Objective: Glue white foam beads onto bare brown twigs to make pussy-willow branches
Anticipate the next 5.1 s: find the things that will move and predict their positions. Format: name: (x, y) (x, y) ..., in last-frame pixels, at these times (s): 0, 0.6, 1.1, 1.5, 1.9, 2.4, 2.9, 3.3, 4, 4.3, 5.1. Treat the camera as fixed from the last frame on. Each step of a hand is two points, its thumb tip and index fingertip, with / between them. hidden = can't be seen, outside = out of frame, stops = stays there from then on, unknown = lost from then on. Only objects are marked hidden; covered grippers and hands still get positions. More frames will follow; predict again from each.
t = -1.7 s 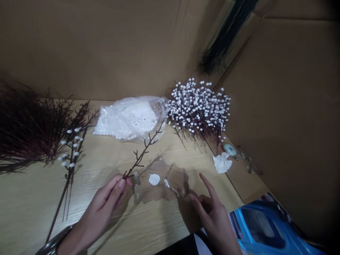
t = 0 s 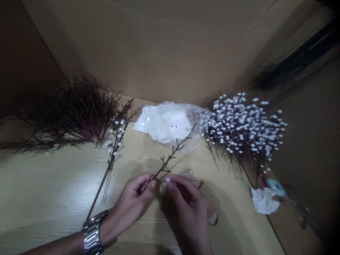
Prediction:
brown branching twig: (165, 164) (169, 166) (167, 167) (168, 168) (168, 169) (168, 169) (166, 163) (167, 167) (173, 169) stops
white foam bead: (168, 180) (166, 179) (165, 180) (164, 180) (163, 180) (163, 181) (162, 178) (163, 181) (161, 174) stops
left hand: (157, 180)/(150, 193) (159, 183)/(151, 197) (159, 183)/(159, 194) (159, 184)/(157, 196) (160, 185)/(159, 195) (160, 185)/(156, 197) (159, 181)/(159, 194) (154, 173)/(160, 193) (161, 184)/(163, 189) stops
right hand: (169, 182)/(167, 178) (167, 184)/(165, 179) (167, 186)/(163, 179) (166, 185)/(164, 179) (165, 186)/(164, 179) (164, 186)/(162, 179) (192, 153)/(187, 150) (184, 145)/(180, 146) (176, 174)/(173, 171) (176, 177)/(171, 174) (173, 178)/(172, 176)

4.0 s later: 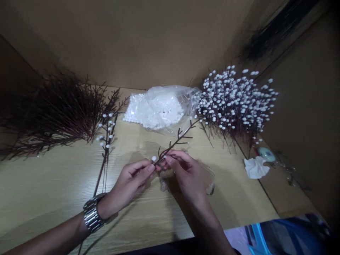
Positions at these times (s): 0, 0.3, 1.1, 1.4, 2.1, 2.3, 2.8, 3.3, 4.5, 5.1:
brown branching twig: (166, 152) (166, 152) (165, 153) (166, 154) (170, 160) (174, 167) (174, 163) (178, 158) (160, 167) (166, 174)
white foam bead: (154, 158) (154, 158) (153, 159) (153, 159) (157, 163) (161, 167) (165, 164) (166, 167) hidden hidden
white foam bead: (165, 157) (165, 157) (163, 159) (162, 160) (162, 167) (162, 168) (163, 173) (167, 174) (159, 191) (164, 203)
left hand: (154, 167)/(158, 171) (155, 166)/(157, 173) (154, 166)/(157, 173) (156, 165)/(159, 173) (155, 167)/(159, 181) (157, 171)/(161, 187) (161, 175)/(165, 170) (161, 173)/(161, 167) (164, 176)/(162, 186) (170, 189)/(164, 197)
right hand: (167, 156)/(165, 153) (167, 158)/(164, 156) (165, 160)/(164, 158) (164, 160)/(164, 159) (175, 115)/(172, 114) (165, 112)/(162, 113) (211, 107)/(205, 106) (220, 128)/(215, 129) (186, 134)/(181, 132) (193, 136)/(188, 135)

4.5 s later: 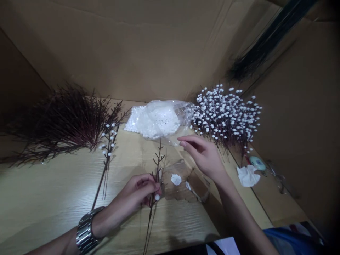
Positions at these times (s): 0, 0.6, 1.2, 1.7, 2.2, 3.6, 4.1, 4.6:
brown branching twig: (158, 174) (164, 180) (169, 192) (175, 195) (176, 191) (173, 192) (184, 188) (184, 191)
white foam bead: hidden hidden (162, 211) (169, 210) (171, 204) (169, 204) (181, 207) (182, 209)
white foam bead: (157, 197) (161, 208) (166, 217) (172, 215) (174, 208) (171, 209) (185, 210) (186, 212)
left hand: (162, 182)/(159, 192) (167, 194)/(162, 202) (160, 188)/(162, 179) (145, 171)/(155, 172) (138, 157)/(143, 175) (153, 174)/(149, 172) (139, 179)/(130, 181) (124, 209)/(123, 181)
right hand: (182, 144)/(177, 142) (187, 145)/(183, 145) (185, 147)/(186, 151) (195, 150)/(195, 155) (193, 150)/(193, 153) (190, 151)/(191, 155) (193, 152)/(191, 155) (191, 154)/(188, 153)

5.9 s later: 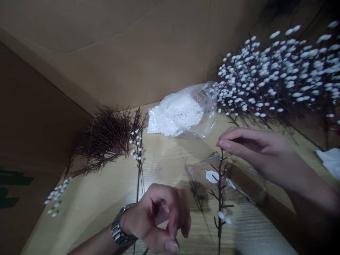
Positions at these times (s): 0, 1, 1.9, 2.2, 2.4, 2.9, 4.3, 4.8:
left hand: outside/(160, 232) (164, 209)/(156, 198) (164, 198)/(159, 203) (163, 201)/(160, 204) (167, 203)/(162, 208) (174, 210)/(168, 212) (185, 213)/(188, 221) (190, 221)/(189, 223)

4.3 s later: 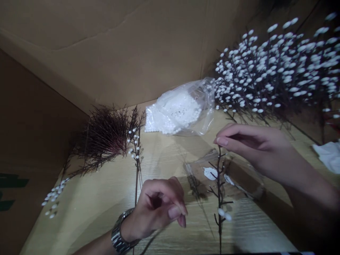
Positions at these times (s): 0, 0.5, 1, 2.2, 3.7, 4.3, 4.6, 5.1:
brown branching twig: (219, 194) (219, 194) (219, 195) (220, 195) (220, 195) (226, 193) (227, 195) (217, 193)
white foam bead: (221, 212) (221, 211) (221, 212) (222, 211) (222, 211) (229, 210) (229, 211) hidden
white foam bead: (228, 217) (227, 216) (228, 216) (228, 216) (228, 216) (236, 214) (238, 216) (229, 216)
left hand: (183, 211)/(186, 220) (188, 220)/(187, 222) (173, 209)/(180, 208) (166, 211)/(170, 209) (170, 201)/(175, 206) (181, 175)/(188, 176) (209, 205)/(207, 189) (217, 210)/(213, 204)
right hand: (216, 141)/(216, 145) (217, 141)/(216, 145) (216, 142)/(217, 145) (216, 141)/(215, 145) (215, 141)/(216, 145) (220, 139)/(221, 142) (215, 137)/(217, 142) (208, 135)/(209, 143)

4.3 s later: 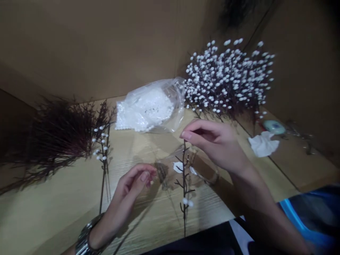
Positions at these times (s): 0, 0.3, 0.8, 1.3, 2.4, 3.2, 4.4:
brown branching twig: (184, 186) (185, 187) (179, 186) (176, 190) (162, 178) (159, 179) (155, 177)
white foam bead: (191, 203) (192, 205) (187, 206) (183, 214) (168, 201) (165, 196) (163, 192)
white foam bead: hidden hidden hidden hidden (183, 159) (172, 180) (169, 178)
left hand: (148, 174)/(156, 174) (173, 198)/(174, 184) (180, 202)/(178, 196) (181, 198)/(180, 203) (171, 185)/(173, 191) (167, 184)/(169, 187) (164, 182)/(166, 183)
right hand: (182, 136)/(183, 139) (177, 134)/(180, 139) (172, 133)/(173, 140) (166, 136)/(167, 144) (185, 162)/(182, 156) (176, 183)/(168, 180) (174, 184)/(168, 179)

